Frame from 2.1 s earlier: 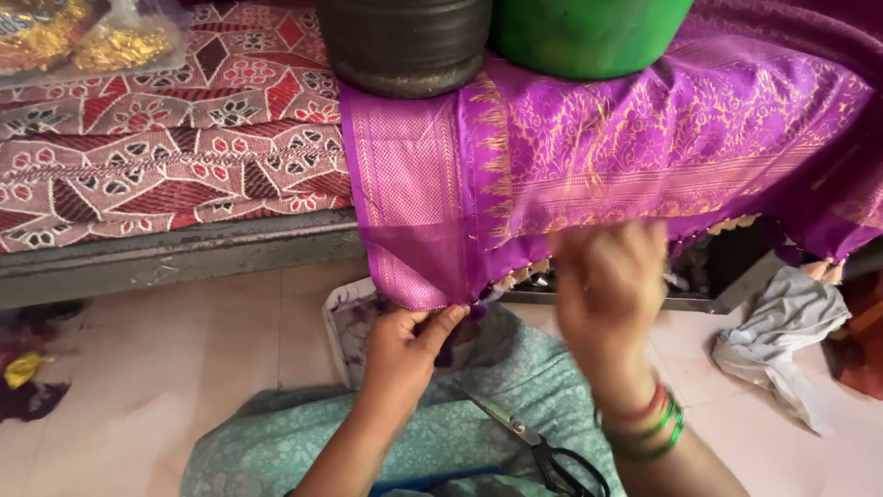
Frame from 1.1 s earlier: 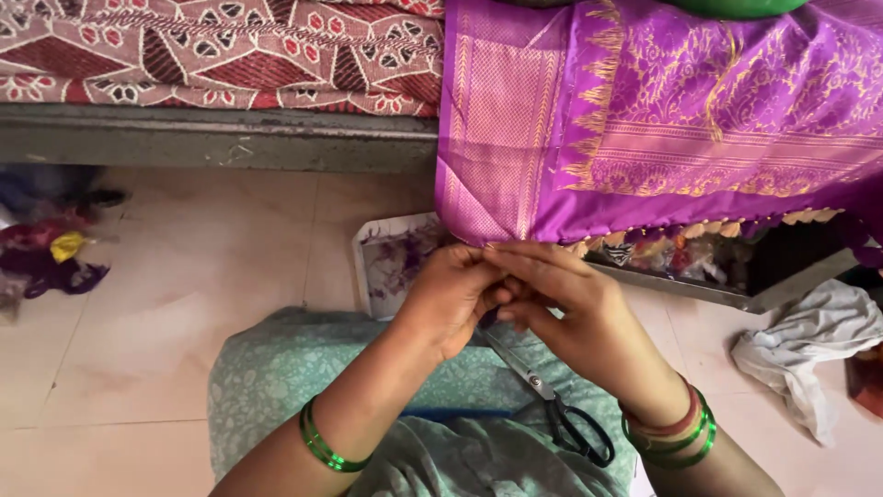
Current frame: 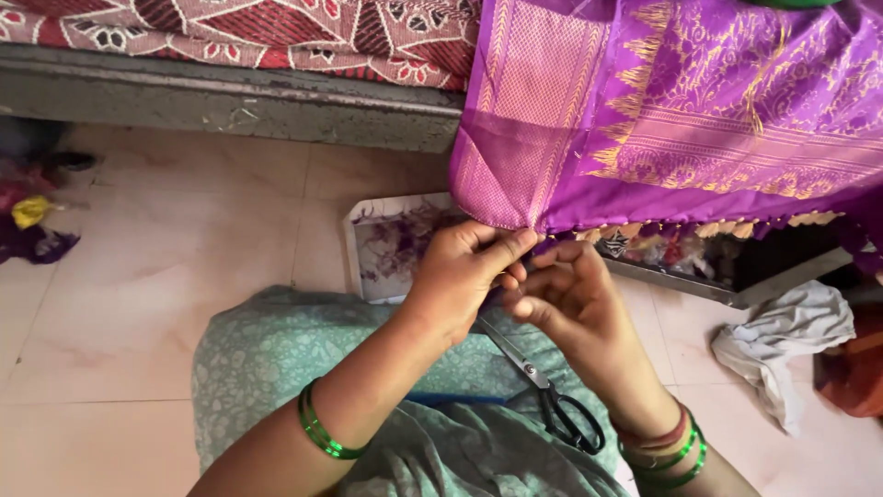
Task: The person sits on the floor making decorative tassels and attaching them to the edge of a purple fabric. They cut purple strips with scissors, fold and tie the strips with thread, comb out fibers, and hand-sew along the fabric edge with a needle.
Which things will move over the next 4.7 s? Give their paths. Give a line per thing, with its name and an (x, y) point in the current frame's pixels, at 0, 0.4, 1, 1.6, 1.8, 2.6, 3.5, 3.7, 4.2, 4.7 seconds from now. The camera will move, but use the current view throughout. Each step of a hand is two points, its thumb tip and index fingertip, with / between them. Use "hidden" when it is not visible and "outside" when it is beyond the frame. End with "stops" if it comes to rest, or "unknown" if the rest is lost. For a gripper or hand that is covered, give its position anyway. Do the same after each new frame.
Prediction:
purple fabric with gold border: (669, 117) (673, 112) (681, 118) (681, 134) (682, 114) (690, 133) (699, 119) (710, 120) (690, 122) (684, 135)
short purple thread bundle: hidden hidden (476, 301) hidden hidden hidden hidden hidden (507, 289) (503, 294)
short gold thread: hidden hidden (517, 264) hidden hidden (522, 286) hidden hidden hidden (521, 265)
left hand: (527, 238)/(534, 248) (534, 240)/(536, 249) (535, 247)/(533, 249) (505, 250)/(505, 237) (514, 252)/(511, 239) (521, 264)/(520, 260) (518, 267)/(512, 263) (516, 258)/(510, 251) (521, 263)/(524, 257) (513, 257)/(509, 260)
right hand: (524, 301)/(535, 271) (562, 291)/(560, 280) (570, 253)/(563, 239) (517, 223)/(499, 216) (522, 221)/(515, 213) unknown

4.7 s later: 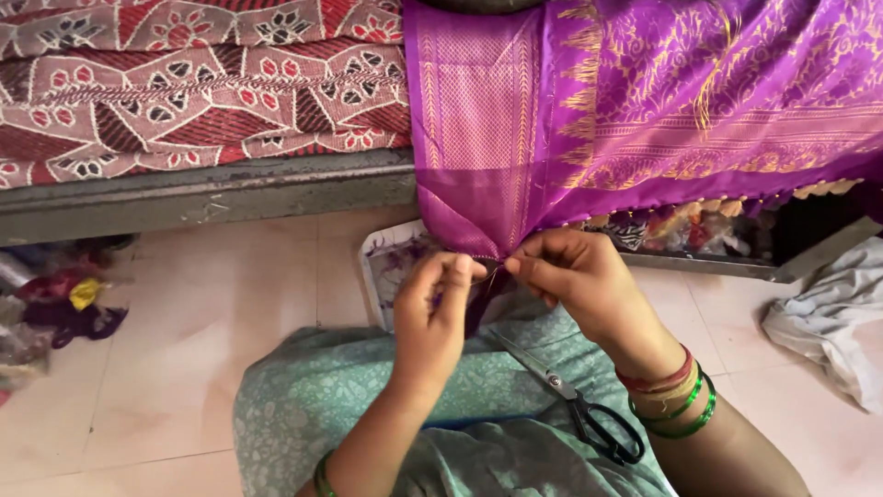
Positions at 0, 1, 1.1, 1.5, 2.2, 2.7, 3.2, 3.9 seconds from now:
purple fabric with gold border: (635, 117) (630, 112) (631, 112) (632, 112) (630, 113) (627, 108) stops
left hand: (482, 268)/(480, 270) (477, 278)/(481, 256) (470, 276)/(472, 257) (478, 274)/(474, 274) (492, 299)/(488, 294) (508, 288)/(506, 279) (488, 282)/(487, 278) (505, 292)/(500, 290)
right hand: (517, 265)/(512, 269) (513, 270)/(509, 268) (512, 269)/(508, 267) (511, 267)/(511, 263) (534, 281)/(527, 265) (536, 298)/(532, 285) (512, 283)/(500, 260) (524, 282)/(522, 269)

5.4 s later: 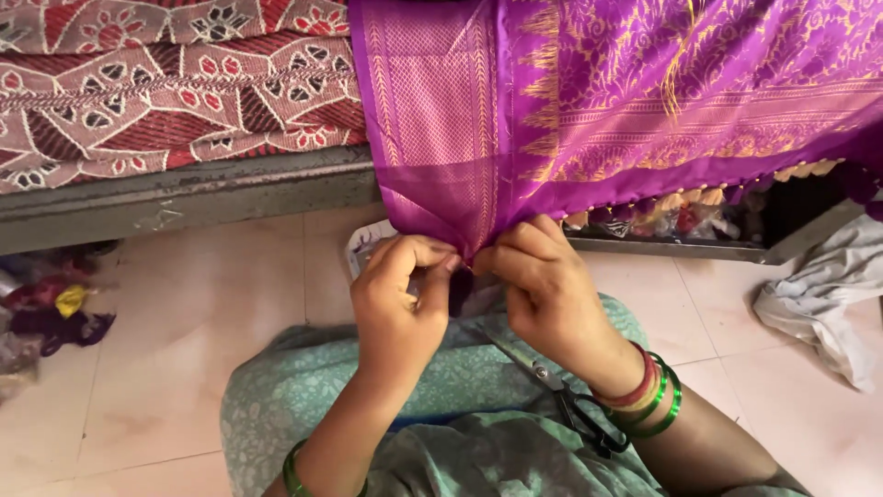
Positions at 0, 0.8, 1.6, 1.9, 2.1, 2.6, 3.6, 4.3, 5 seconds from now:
black-handled scissors: (555, 384) (555, 384) (555, 384) (555, 384) (555, 384) (555, 384) hidden (593, 410) (550, 328)
purple fabric with gold border: (600, 104) (589, 96) (581, 100) (574, 96) (574, 97) (592, 97) (602, 98) (565, 96) (595, 84)
short purple thread bundle: (459, 290) hidden hidden hidden (452, 321) hidden hidden hidden (440, 309)
short gold thread: hidden hidden hidden hidden hidden hidden (477, 272) (457, 254) (437, 235)
left hand: (453, 259)/(445, 259) (480, 282)/(476, 270) (447, 271)/(435, 263) (452, 271)/(447, 268) (452, 276)/(446, 271) (473, 276)/(466, 271) (473, 290)/(473, 285) (426, 233)/(426, 230) (426, 242)/(419, 244)
right hand: (519, 280)/(481, 265) (512, 276)/(491, 261) (474, 267)/(460, 246) (473, 267)/(462, 252) (470, 273)/(457, 256) (504, 281)/(486, 262) (500, 324)/(489, 316) (638, 451)/(629, 426) (597, 387)/(602, 380)

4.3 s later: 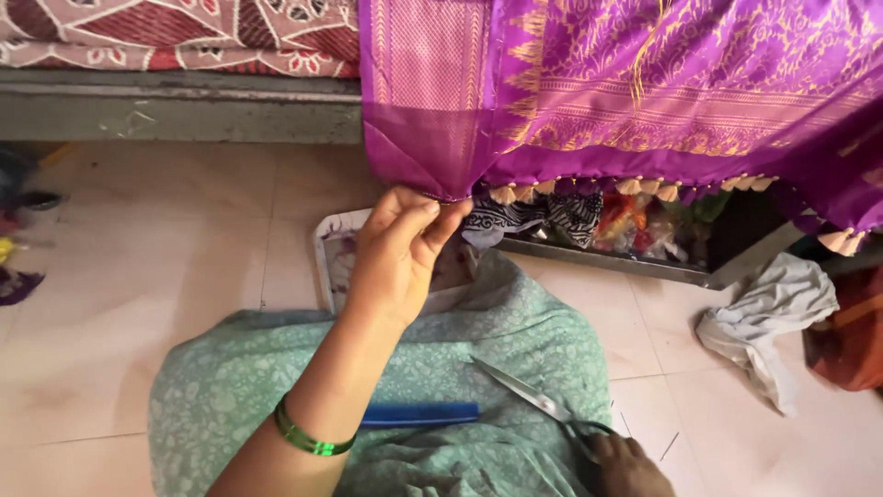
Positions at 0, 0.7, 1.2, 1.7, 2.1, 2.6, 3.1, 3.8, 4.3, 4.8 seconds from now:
black-handled scissors: (560, 414) (542, 307) (601, 299) (582, 254) (537, 226) (539, 230) (558, 348) (499, 409) stops
purple fabric with gold border: (586, 83) (618, 71) (628, 62) (613, 81) (613, 81) (613, 81) (613, 81) (613, 81) (613, 81) hidden
short purple thread bundle: hidden (439, 279) (448, 224) (449, 268) (458, 254) (460, 253) (385, 322) (342, 362) (605, 244) outside
short gold thread: (458, 231) (441, 210) hidden hidden hidden hidden hidden hidden hidden hidden
left hand: (430, 208)/(430, 206) (429, 217)/(423, 217) (460, 176)/(466, 160) (458, 213)/(469, 214) (454, 220)/(464, 219) (452, 219)/(460, 221) (361, 321)/(377, 323) (279, 409)/(301, 408) (380, 295)/(384, 288) (447, 409)/(437, 398)
right hand: (599, 458)/(592, 434) (579, 375)/(581, 372) (613, 366)/(637, 345) (591, 320)/(612, 265) (549, 298)/(583, 245) (557, 302)/(581, 251) (584, 403)/(592, 365) (371, 338)/(365, 332) (675, 272)/(680, 271) outside

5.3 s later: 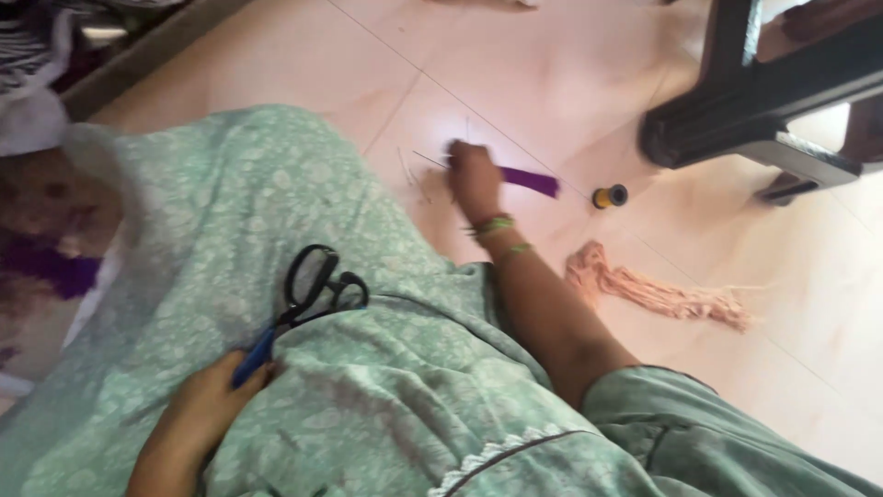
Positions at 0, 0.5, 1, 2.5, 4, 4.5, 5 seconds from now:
short purple thread bundle: (517, 178) (475, 191) stops
thick peach thread bundle: (646, 291) (646, 291) (648, 284) outside outside stops
left hand: (275, 371)/(259, 376) (268, 366)/(259, 365) (264, 365)/(255, 363) outside outside outside outside
right hand: (458, 158)/(456, 153) (621, 259)/(612, 232) (630, 274)/(631, 267) (167, 393)/(169, 378) unknown

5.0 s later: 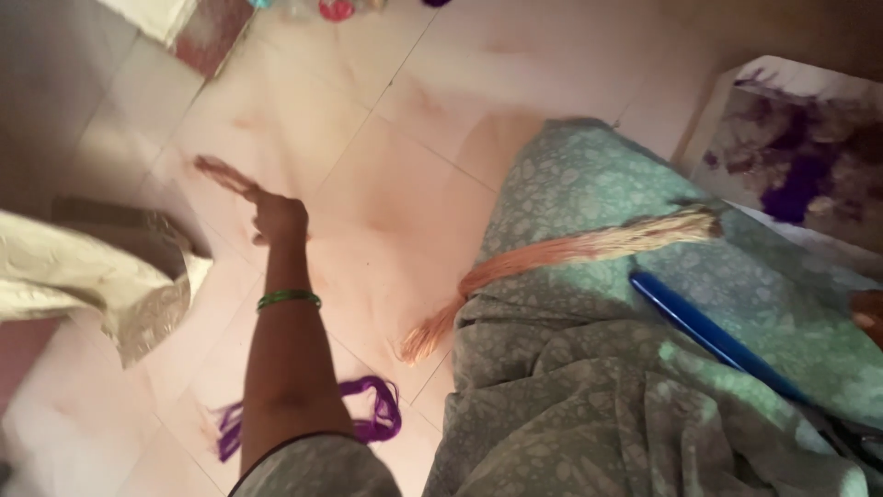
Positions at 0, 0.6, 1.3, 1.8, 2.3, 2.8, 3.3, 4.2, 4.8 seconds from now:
blue comb: (711, 335) (711, 335) (711, 335) (711, 335) (711, 335) (711, 335) (712, 364) outside outside
thin peach thread bundle: (248, 189) outside outside outside outside outside outside outside outside
left hand: (288, 205)/(246, 198) outside unknown
right hand: (837, 323)/(830, 300) (861, 345)/outside outside outside outside (757, 384)/(750, 369) (821, 433)/(824, 409) outside outside

